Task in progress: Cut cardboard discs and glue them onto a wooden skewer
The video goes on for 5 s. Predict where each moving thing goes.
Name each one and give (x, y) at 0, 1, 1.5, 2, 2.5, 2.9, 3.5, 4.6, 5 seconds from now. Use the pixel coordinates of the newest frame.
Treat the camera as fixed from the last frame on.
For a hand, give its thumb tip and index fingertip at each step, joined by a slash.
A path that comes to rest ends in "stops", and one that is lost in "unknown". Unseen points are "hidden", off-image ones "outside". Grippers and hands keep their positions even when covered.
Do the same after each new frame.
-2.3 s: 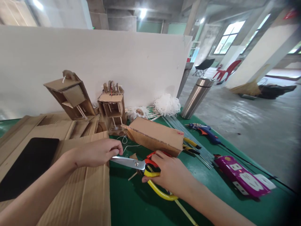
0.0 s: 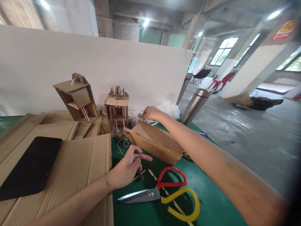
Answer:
scissors with red and yellow handles: (158, 194) (159, 193) (178, 188) (157, 158) (157, 163) (159, 165) (159, 164) (164, 157) (163, 157)
small cardboard disc: (136, 156) (143, 154) (138, 148) (136, 135) (138, 138) stops
left hand: (145, 158)/(140, 156) (146, 156)/(149, 153) (140, 147)/(142, 146) (138, 136)/(136, 136) (140, 138)/(137, 140) (143, 140)/(135, 139) (138, 137)/(136, 139) (137, 137)/(137, 139) (140, 139)/(141, 136)
right hand: (141, 111)/(146, 118) (181, 196)/(167, 184) (182, 192)/(180, 185) (154, 163)/(151, 163) (156, 168)/(155, 173) (157, 172)/(156, 174) (158, 169)/(157, 175) (162, 161)/(162, 171) (161, 160)/(161, 171)

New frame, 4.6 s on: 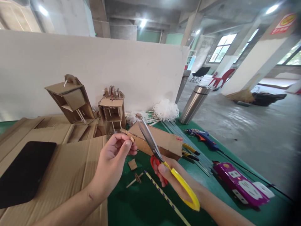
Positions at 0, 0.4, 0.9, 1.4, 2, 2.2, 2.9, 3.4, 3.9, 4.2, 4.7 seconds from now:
scissors with red and yellow handles: (160, 159) (160, 159) (162, 158) (166, 158) (166, 161) (165, 162) (165, 164) (166, 160) (166, 161) (167, 159) (165, 164)
small cardboard disc: (132, 139) (132, 141) (141, 150) (155, 170) (153, 168) stops
left hand: (130, 139)/(131, 142) (133, 141)/(135, 138) (141, 149)/(139, 151) (157, 173)/(154, 168) (153, 169)/(154, 166) (153, 168)/(155, 165) (151, 167)/(152, 166) (151, 168)/(152, 168) stops
right hand: (157, 164)/(159, 175) (156, 163)/(158, 175) (157, 163)/(160, 176) (153, 169)/(154, 168) (152, 169)/(155, 168) (152, 172)/(156, 171) (152, 171)/(154, 174) (153, 168)/(156, 174) (152, 170)/(156, 176) (152, 166)/(155, 173) (151, 172)/(156, 176)

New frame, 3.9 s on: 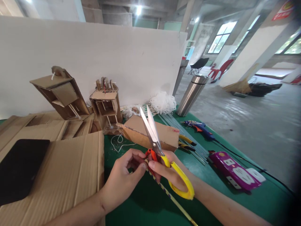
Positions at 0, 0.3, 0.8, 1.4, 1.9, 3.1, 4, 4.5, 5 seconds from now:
scissors with red and yellow handles: (161, 153) (162, 151) (160, 155) (159, 156) (158, 156) (153, 163) stops
small cardboard disc: (147, 162) (149, 162) (148, 163) (146, 165) (146, 163) (130, 144) (128, 143) stops
left hand: (146, 162)/(145, 160) (146, 161)/(148, 162) (146, 161)/(147, 161) (145, 167)/(145, 171) (146, 164)/(143, 170) (131, 146)/(128, 156) (129, 143)/(127, 154) (129, 142)/(130, 151) (127, 144)/(126, 154)
right hand: (147, 162)/(152, 168) (148, 159)/(150, 165) (147, 164)/(152, 167) (147, 165)/(151, 168) (146, 163)/(150, 165) (149, 171)/(151, 172) (151, 175)/(156, 174) stops

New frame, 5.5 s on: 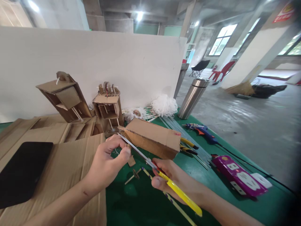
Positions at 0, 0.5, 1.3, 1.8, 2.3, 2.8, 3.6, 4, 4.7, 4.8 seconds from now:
scissors with red and yellow handles: (155, 168) (156, 166) (155, 166) (158, 161) (157, 160) (156, 160) (158, 157) (158, 157) (161, 157) (162, 157)
small cardboard disc: (128, 148) (127, 146) (121, 140) hidden hidden hidden hidden hidden hidden hidden
left hand: (128, 147)/(126, 159) (128, 146)/(126, 157) (122, 141)/(120, 154) (125, 152)/(122, 157) (129, 157)/(131, 158) (128, 156)/(128, 158) (135, 146)/(135, 151) (135, 157)/(135, 156) (129, 149)/(126, 155) (126, 145)/(122, 151)
right hand: (149, 180)/(159, 180) (147, 180)/(162, 179) (149, 179)/(161, 179) (151, 171)/(163, 174) unknown

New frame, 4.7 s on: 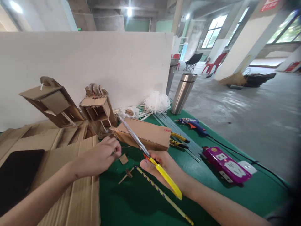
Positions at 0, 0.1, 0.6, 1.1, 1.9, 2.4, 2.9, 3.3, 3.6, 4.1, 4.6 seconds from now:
scissors with red and yellow handles: (149, 156) (149, 156) (148, 156) (149, 154) (149, 151) (149, 150) (150, 147) (146, 158) (143, 162) stops
small brown cardboard piece: hidden hidden hidden hidden hidden hidden (131, 134) (124, 134) (120, 137) stops
left hand: (120, 150)/(117, 156) (115, 147)/(112, 153) (128, 153)/(127, 154) unknown
right hand: (137, 166)/(155, 171) (137, 165)/(154, 171) (138, 166)/(154, 172) (138, 164)/(156, 169) (141, 159)/(153, 170) (142, 156)/(154, 167) (140, 155)/(145, 158) (141, 163)/(140, 166) (137, 167)/(137, 172) (135, 168)/(139, 174) (137, 167)/(141, 175)

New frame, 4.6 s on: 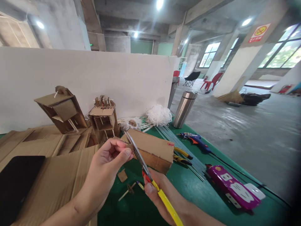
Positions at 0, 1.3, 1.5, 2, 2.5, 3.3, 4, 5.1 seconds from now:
left hand: (133, 148)/(125, 148) (130, 147)/(126, 147) (131, 146)/(126, 145) (128, 144)/(126, 144) (127, 143)/(124, 143) (127, 146)/(123, 151) (128, 148)/(123, 151) (128, 149)/(124, 153)
right hand: (145, 181)/(147, 191) (142, 182)/(148, 193) (142, 181)/(150, 193) (142, 181)/(151, 193) (141, 183)/(151, 195) (145, 185)/(147, 193) (145, 188)/(146, 193) (146, 185)/(152, 194)

